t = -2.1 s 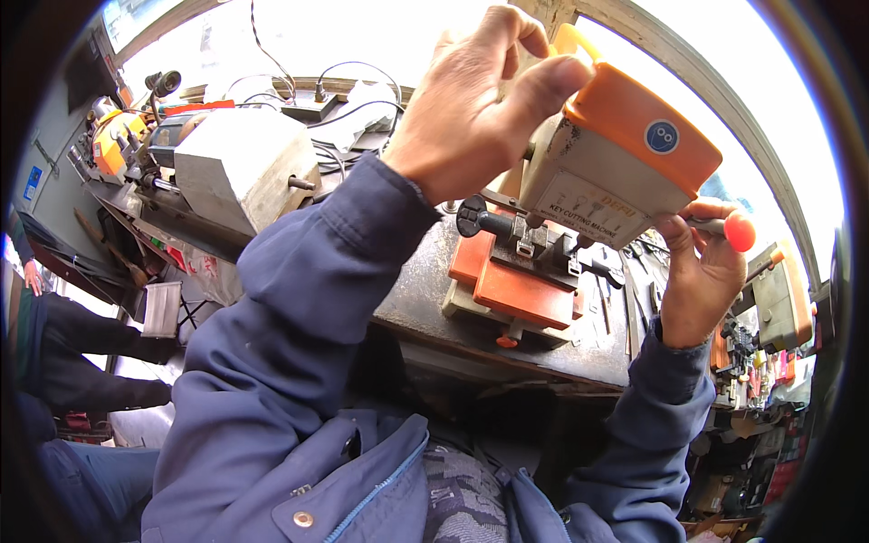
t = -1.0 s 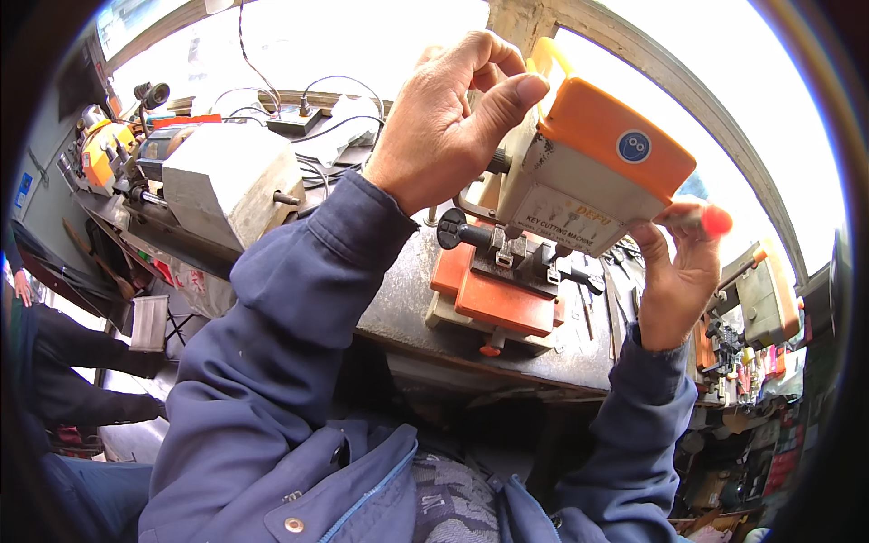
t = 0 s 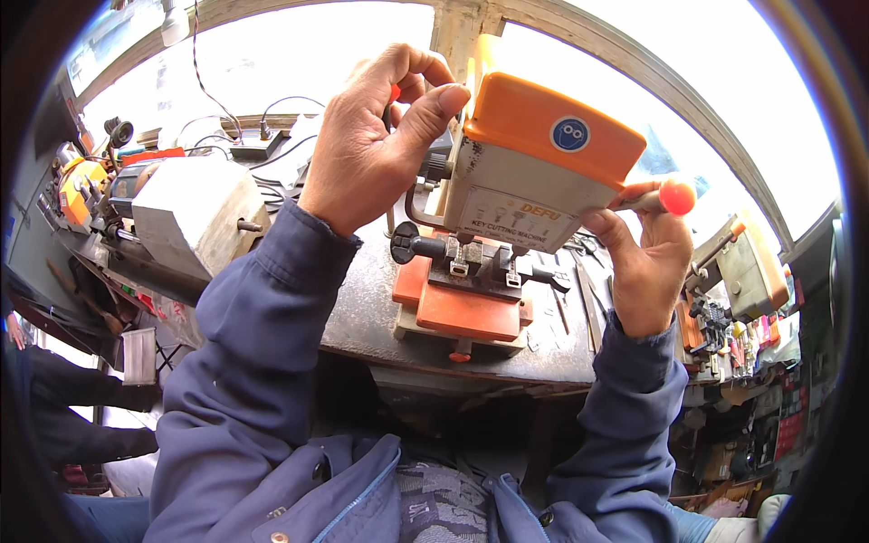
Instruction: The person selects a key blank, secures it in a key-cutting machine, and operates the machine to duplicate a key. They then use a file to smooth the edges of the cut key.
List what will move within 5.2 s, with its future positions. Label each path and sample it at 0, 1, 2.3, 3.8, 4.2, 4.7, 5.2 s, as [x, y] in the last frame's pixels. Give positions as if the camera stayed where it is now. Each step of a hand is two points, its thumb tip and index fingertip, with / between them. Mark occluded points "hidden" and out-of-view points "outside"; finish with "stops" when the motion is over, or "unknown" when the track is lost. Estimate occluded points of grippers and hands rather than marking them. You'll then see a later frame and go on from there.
metal feed lever with red ball knob: [668, 198] [674, 200] [678, 210] [677, 215] [675, 187] [676, 218] [677, 213]
orange sliding carriage with key clamps: [471, 295] [456, 296] [450, 295] [451, 294] [455, 294] stops
left hand: [469, 100]/[441, 93] [482, 82]/[452, 98] [482, 60]/[446, 95] [460, 58]/[452, 86] [483, 70]/[458, 88] [476, 68]/[461, 92] [470, 50]/[449, 83]
right hand: [582, 214]/[610, 198] [594, 210]/[619, 193] [596, 210]/[623, 195] [599, 211]/[623, 199] [599, 205]/[629, 172] [596, 210]/[615, 203] [597, 215]/[622, 199]

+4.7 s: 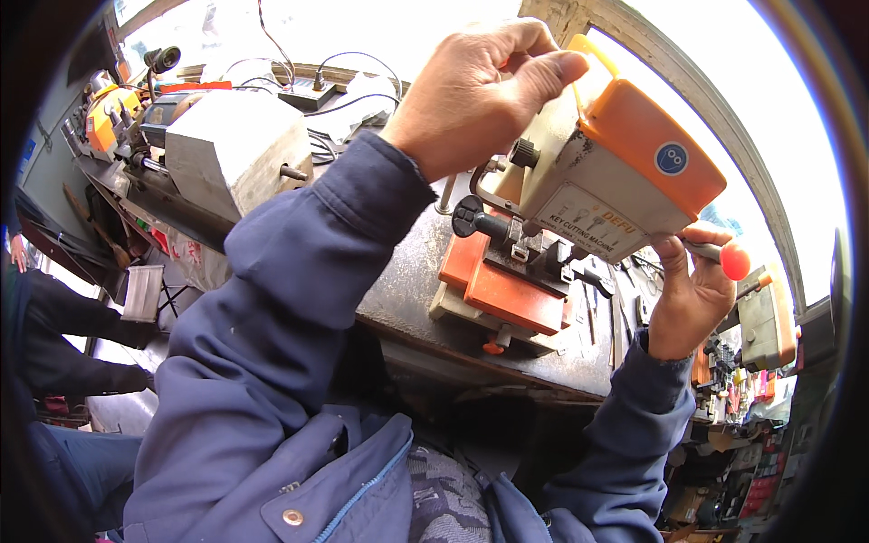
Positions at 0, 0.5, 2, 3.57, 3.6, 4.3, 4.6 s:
metal feed lever with red ball knob: [725, 258] [726, 253] [724, 255] [729, 227] [728, 228] [724, 250] [725, 250]
left hand: [590, 67]/[560, 85] [589, 49]/[550, 72] [591, 61]/[550, 77] [610, 64]/[550, 76] [609, 61]/[554, 73] [575, 57]/[540, 78] [576, 59]/[538, 71]

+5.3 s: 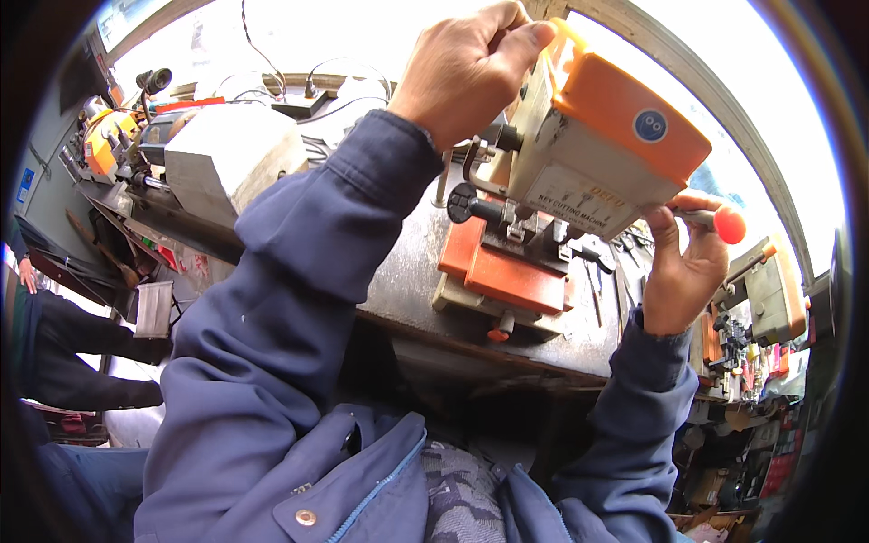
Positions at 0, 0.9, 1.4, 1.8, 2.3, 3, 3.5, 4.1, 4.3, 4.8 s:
metal feed lever with red ball knob: [720, 223] [721, 224] [721, 171] [719, 225] [719, 170] [723, 209] [717, 145] [714, 179] [714, 202] [716, 202]
black-grip carriage lever with red tip: hidden [468, 73] [473, 82] [467, 76] [470, 78] [471, 79] [465, 97] [456, 95] stops
orange sliding carriage with key clamps: [519, 263] [516, 265] [515, 270] [515, 270] [519, 274] [515, 271] [512, 280] [527, 280] stops
left hand: [539, 43]/[519, 71] [537, 43]/[528, 69] [548, 52]/[519, 68] [552, 52]/[524, 64] [581, 108]/[524, 78] [572, 66]/[527, 65] [571, 114]/[522, 90] [549, 137]/[515, 89] [559, 143]/[512, 95] [559, 145]/[515, 93]
right hand: [649, 206]/[673, 198] [650, 207]/[666, 199] [648, 204]/[679, 167] [648, 208]/[673, 200] [646, 201]/[678, 163] [651, 205]/[664, 197] [654, 200]/[685, 148] [636, 199]/[671, 166] [636, 200]/[658, 195] [639, 201]/[667, 188]

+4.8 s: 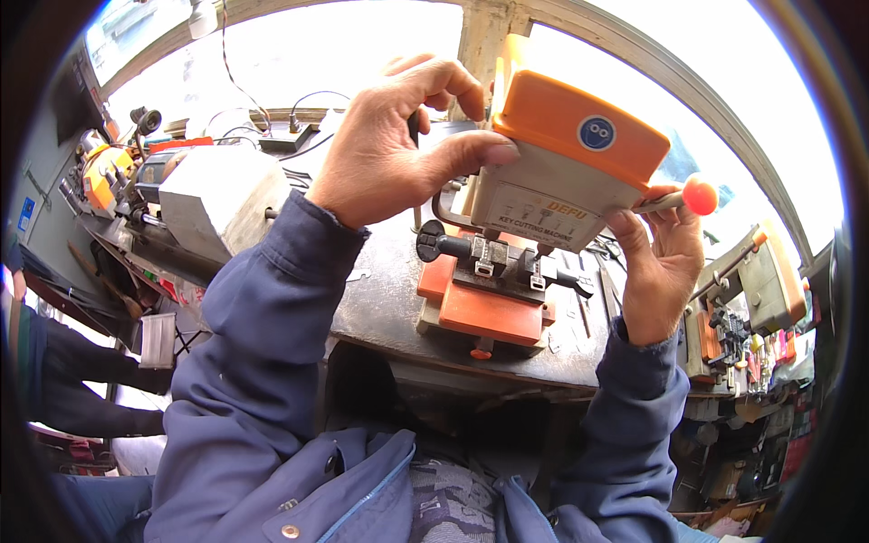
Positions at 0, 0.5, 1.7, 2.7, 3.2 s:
metal feed lever with red ball knob: [690, 198] [692, 213] [691, 230] [687, 240] [692, 197]
right hand: [609, 209]/[638, 191] [610, 212]/[630, 201] [614, 213]/[641, 211] [613, 209]/[640, 215] [614, 204]/[638, 196]

